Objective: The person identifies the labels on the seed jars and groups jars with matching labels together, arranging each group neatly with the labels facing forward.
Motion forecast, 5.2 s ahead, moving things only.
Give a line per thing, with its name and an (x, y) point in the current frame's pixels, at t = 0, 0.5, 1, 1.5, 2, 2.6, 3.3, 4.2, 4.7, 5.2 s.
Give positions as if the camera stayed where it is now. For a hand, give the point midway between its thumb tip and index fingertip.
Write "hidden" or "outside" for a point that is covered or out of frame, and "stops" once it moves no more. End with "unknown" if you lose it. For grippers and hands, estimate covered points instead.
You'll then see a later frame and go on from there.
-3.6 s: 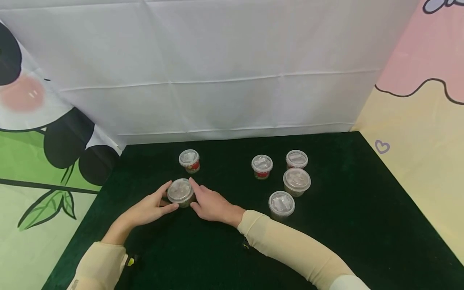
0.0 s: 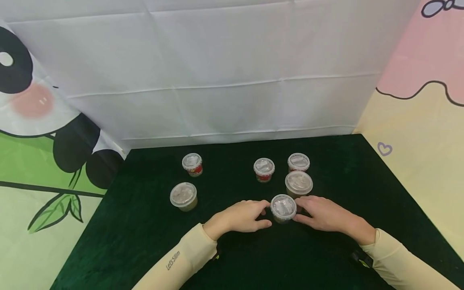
seed jar with yellow label: (283, 209) (283, 208) (277, 198) (263, 173) (255, 168) stops
left hand: (264, 214) (264, 217) (259, 206) (248, 183) (241, 173) (239, 173) (244, 179) (244, 175) (248, 179) (239, 172)
right hand: (285, 213) (285, 214) (281, 206) (266, 173) (259, 166) (255, 170) (253, 174) (257, 168) (257, 164) (258, 161)

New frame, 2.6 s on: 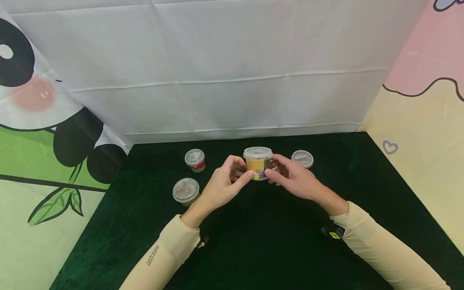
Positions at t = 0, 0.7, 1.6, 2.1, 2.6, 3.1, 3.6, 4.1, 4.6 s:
seed jar with yellow label: (258, 164) (257, 168) (260, 165) (260, 169) (259, 167) (257, 167) (252, 170) (238, 174) (225, 177)
left hand: (243, 170) (247, 175) (247, 171) (251, 175) (243, 169) (240, 167) (235, 170) (223, 172) (213, 176)
right hand: (259, 166) (256, 171) (260, 164) (260, 161) (261, 158) (260, 158) (254, 161) (240, 165) (226, 171)

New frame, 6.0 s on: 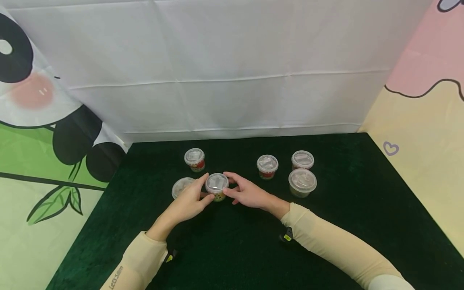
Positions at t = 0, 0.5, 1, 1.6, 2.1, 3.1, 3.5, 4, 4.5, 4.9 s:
left hand: (206, 184) (206, 187) (206, 189) (205, 190) (206, 191) (213, 185) (239, 175) (255, 172) stops
right hand: (219, 180) (217, 183) (216, 184) (215, 185) (215, 185) (227, 185) (250, 168) (265, 164) stops

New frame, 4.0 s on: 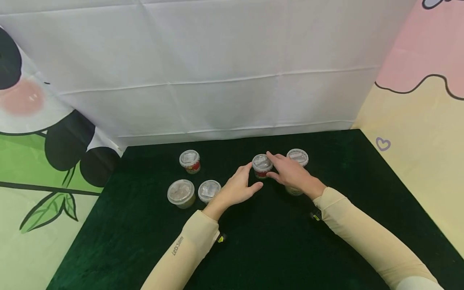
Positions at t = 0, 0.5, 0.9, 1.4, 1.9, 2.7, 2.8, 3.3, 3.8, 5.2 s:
seed jar with red label: (262, 166) (262, 166) (262, 165) (261, 165) (258, 157) (254, 160) (254, 161) (252, 162) stops
left hand: (250, 172) (252, 172) (252, 172) (251, 170) (247, 160) (242, 158) (241, 158) (240, 159) (239, 159) (235, 156)
right hand: (260, 163) (261, 163) (262, 163) (261, 162) (259, 152) (256, 150) (256, 150) (255, 152) stops

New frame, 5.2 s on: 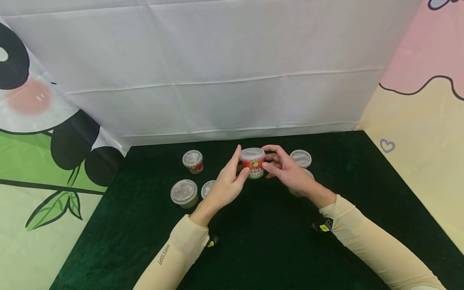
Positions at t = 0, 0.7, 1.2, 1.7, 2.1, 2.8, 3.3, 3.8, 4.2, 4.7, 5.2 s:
seed jar with red label: (253, 163) (252, 164) (251, 164) (251, 164) (249, 164) (243, 161) (234, 152) (225, 150) (220, 150) (219, 154) (217, 157)
left hand: (239, 156) (237, 157) (237, 158) (237, 158) (235, 158) (229, 155) (221, 147) (214, 144) (209, 144) (209, 149) (207, 153)
right hand: (258, 155) (255, 157) (255, 157) (255, 157) (253, 157) (246, 154) (238, 144) (228, 142) (222, 143) (220, 148) (217, 151)

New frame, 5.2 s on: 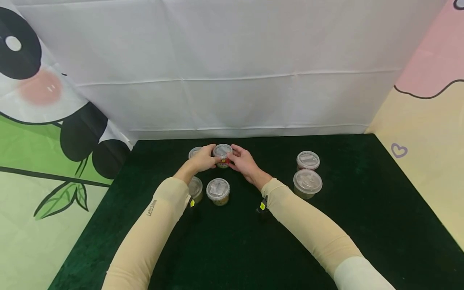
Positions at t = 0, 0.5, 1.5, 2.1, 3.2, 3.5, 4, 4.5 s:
left hand: (213, 151) (211, 153) (211, 153) (211, 153) (263, 172) (287, 180) (287, 188) (289, 190)
right hand: (223, 149) (222, 151) (221, 153) (221, 152) (288, 166) (309, 175) (309, 182) (308, 183)

